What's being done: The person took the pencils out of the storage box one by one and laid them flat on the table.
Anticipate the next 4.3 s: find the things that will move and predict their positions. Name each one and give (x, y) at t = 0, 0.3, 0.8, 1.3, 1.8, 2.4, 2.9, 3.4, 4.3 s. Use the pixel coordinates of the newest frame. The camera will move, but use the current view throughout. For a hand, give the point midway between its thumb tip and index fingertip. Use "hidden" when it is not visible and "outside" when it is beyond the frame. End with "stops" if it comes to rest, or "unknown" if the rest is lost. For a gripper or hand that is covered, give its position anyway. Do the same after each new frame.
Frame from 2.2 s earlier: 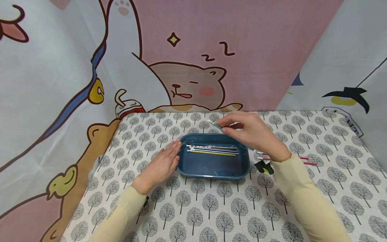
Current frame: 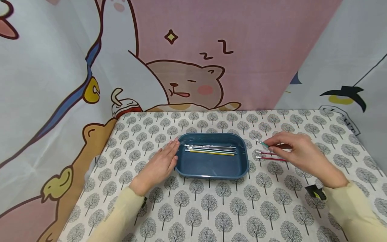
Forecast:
teal pencil: (280, 153) (282, 155) (283, 159) (284, 160) (285, 163) (286, 165) (286, 166) stops
right hand: (273, 148) (274, 152) (277, 158) (277, 160) (275, 162) (274, 165) (273, 165) (272, 166) (274, 151)

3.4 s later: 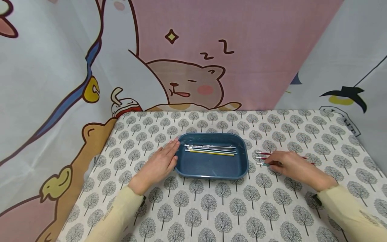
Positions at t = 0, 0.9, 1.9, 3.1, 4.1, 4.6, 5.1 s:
right hand: (272, 166) (274, 152) (224, 129) (191, 132) (195, 146) (197, 148) (199, 149)

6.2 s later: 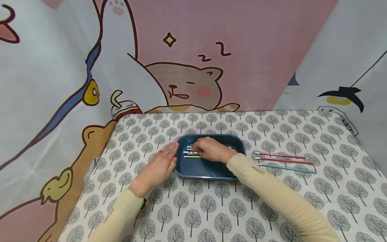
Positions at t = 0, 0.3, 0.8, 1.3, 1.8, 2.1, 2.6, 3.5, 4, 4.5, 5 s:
black pencil: (209, 153) (208, 152) (205, 149) (202, 144) (208, 138) (218, 136) (243, 138) (274, 149) (282, 157) (283, 160) (284, 165)
right hand: (199, 152) (198, 149) (196, 146) (194, 141) (200, 135) (212, 134) (238, 135) (271, 149) (277, 154) (280, 159) (280, 164)

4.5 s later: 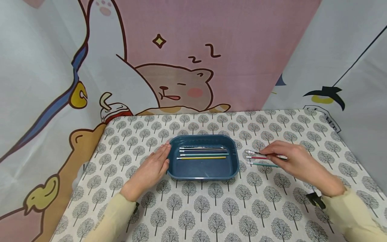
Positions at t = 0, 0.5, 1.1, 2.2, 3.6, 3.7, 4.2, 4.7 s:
black pencil: (273, 157) (274, 162) (275, 167) (278, 171) stops
right hand: (270, 157) (270, 162) (270, 166) (268, 170) (268, 171) (267, 171) (268, 170) (270, 166)

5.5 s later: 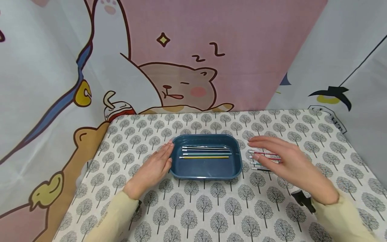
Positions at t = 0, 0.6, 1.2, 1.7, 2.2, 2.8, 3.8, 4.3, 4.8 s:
right hand: (256, 152) (215, 134) (194, 133) (186, 138) (190, 148) (194, 154) (194, 160) (197, 161) (196, 157)

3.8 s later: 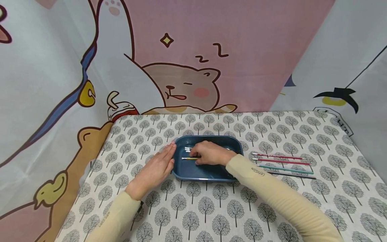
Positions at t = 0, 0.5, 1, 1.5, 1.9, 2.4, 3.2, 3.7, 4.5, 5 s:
yellow pencil: (206, 159) (207, 161) (207, 159) (206, 152) (207, 145) (213, 139) (249, 149) (268, 159) (282, 173) (284, 179)
right hand: (196, 161) (199, 163) (199, 159) (198, 150) (198, 142) (207, 137) (245, 149) (264, 158) (276, 172) (277, 178)

